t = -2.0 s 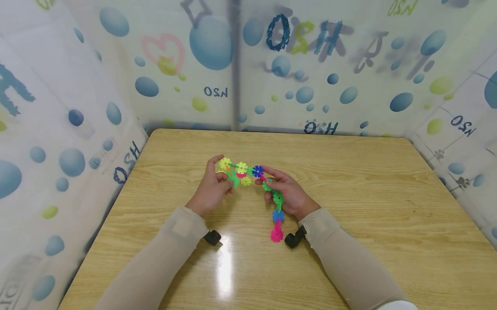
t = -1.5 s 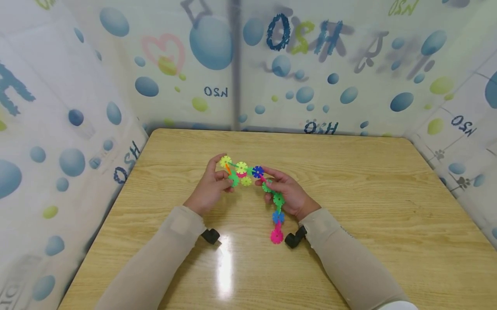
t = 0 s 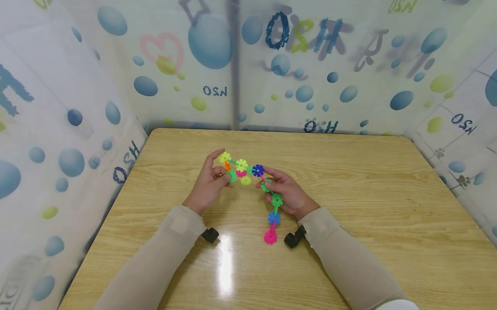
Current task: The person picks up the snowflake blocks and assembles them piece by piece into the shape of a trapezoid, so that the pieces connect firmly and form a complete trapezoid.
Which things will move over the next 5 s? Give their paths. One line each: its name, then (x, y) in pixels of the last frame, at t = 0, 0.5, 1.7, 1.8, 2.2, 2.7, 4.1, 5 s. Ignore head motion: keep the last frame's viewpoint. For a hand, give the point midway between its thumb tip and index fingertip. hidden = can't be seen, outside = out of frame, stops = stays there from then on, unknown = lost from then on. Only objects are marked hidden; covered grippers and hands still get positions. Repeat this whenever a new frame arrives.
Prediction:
multicolored snowflake block chain: (259, 173) (258, 173) (250, 180) (246, 181) (234, 186) (221, 190) (221, 208) (228, 210)
left hand: (222, 162) (223, 163) (221, 166) (220, 166) (211, 162) (199, 160) (215, 163) (218, 163)
right hand: (259, 175) (258, 176) (249, 184) (246, 186) (234, 192) (243, 188) (239, 185) (234, 182)

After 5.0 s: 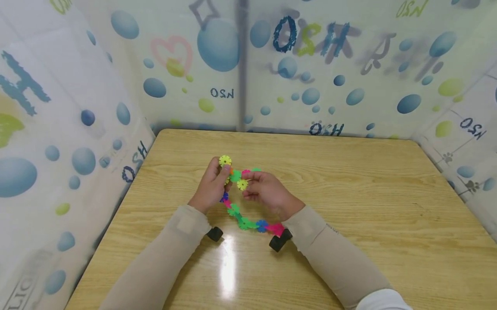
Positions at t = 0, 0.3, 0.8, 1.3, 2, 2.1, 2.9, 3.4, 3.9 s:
green snowflake block: (256, 171) (256, 171) (256, 171) (256, 171) (256, 171) (256, 171) (258, 192) (255, 200) (248, 194)
right hand: (239, 183) (237, 186) (235, 180) (235, 183) (250, 179) (251, 180) (253, 192) (253, 197) (244, 192)

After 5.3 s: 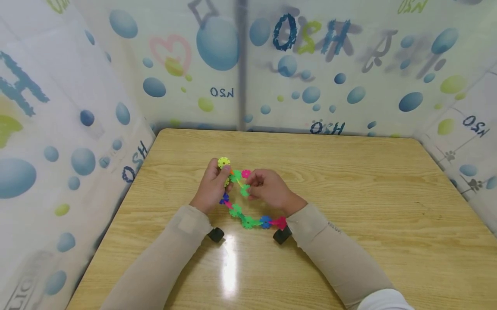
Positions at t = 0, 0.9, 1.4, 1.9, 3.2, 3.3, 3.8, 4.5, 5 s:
multicolored snowflake block chain: (236, 210) (235, 211) (235, 210) (235, 210) (238, 211) (239, 212) (248, 210) (257, 184) (263, 196)
yellow snowflake block: (240, 183) (238, 184) (238, 183) (238, 182) (240, 181) (239, 180) (243, 178) (240, 167) (250, 187)
green snowflake block: (245, 190) (244, 190) (243, 189) (243, 188) (245, 184) (245, 185) (250, 181) (246, 164) (256, 184)
pink snowflake block: (246, 173) (244, 174) (256, 189) (256, 196) (253, 186) (253, 187) (258, 180) (253, 161) (263, 180)
left hand: (224, 165) (222, 167) (221, 166) (219, 166) (220, 167) (220, 167) (222, 171) (221, 170) (232, 190)
right hand: (243, 188) (244, 185) (254, 186) (255, 197) (247, 190) (246, 190) (252, 182) (274, 163) (269, 171)

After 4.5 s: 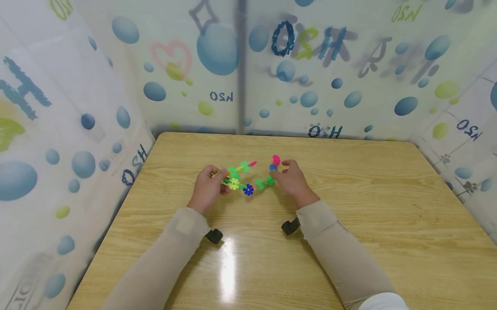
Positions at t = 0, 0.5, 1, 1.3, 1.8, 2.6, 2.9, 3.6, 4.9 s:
multicolored snowflake block chain: (256, 186) (262, 198) (263, 204) (263, 206) (263, 213) (259, 222) stops
yellow snowflake block: (239, 170) (249, 190) (245, 200) (246, 203) (243, 214) (237, 227) stops
green snowflake block: (245, 166) (255, 186) (249, 194) (249, 197) (247, 207) (240, 219) (239, 221) (239, 223) (239, 218)
pink snowflake block: (252, 164) (262, 183) (253, 187) (253, 190) (250, 199) (243, 210) (242, 211) (241, 213) (240, 209)
yellow snowflake block: hidden (226, 175) (226, 175) (226, 177) (225, 184) (237, 183) (237, 182) (238, 179) (244, 180)
green snowflake block: hidden (235, 177) (235, 177) (235, 177) (235, 177) (235, 177) (235, 177) hidden (231, 193)
left hand: (221, 173) (231, 192) (225, 187) (218, 180) (221, 184) (229, 184) (230, 183) (236, 176) (227, 194)
right hand: (273, 166) (267, 174) (266, 175) (263, 175) (252, 175) (242, 175) (240, 176) (238, 178) (245, 176)

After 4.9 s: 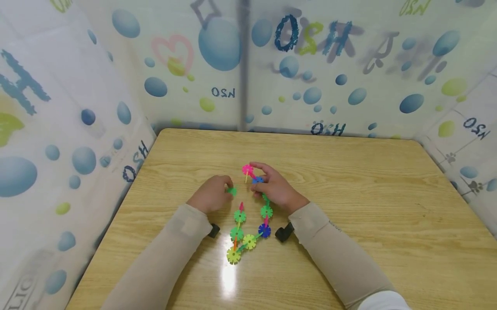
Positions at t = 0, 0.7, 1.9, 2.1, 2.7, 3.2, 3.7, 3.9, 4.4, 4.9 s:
yellow snowflake block: (238, 226) (239, 226) (239, 230) (239, 230) (241, 231) (242, 232) (242, 231) (240, 230) (236, 216) (235, 213)
green snowflake block: (240, 216) (241, 217) (241, 220) (241, 220) (242, 222) (243, 222) (243, 223) (242, 221) (239, 209) (241, 204)
green snowflake block: (232, 191) (242, 194) (243, 193) (242, 192) (244, 191) (245, 188) (245, 188) (247, 185) stops
left hand: (229, 192) (235, 185) (237, 178) (236, 178) (237, 178) (237, 177) (238, 184) (241, 205) (242, 198) (242, 188)

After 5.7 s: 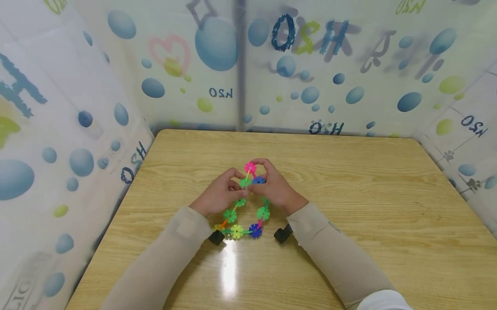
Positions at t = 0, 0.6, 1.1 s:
multicolored snowflake block chain: (258, 220) (254, 205) (254, 204)
yellow snowflake block: (235, 208) (235, 209) (245, 213)
yellow snowflake block: (248, 176) (229, 177) (226, 188)
green snowflake block: (245, 183) (232, 184) (230, 193)
left hand: (243, 185) (230, 186) (223, 186)
right hand: (245, 173) (252, 188) (254, 182)

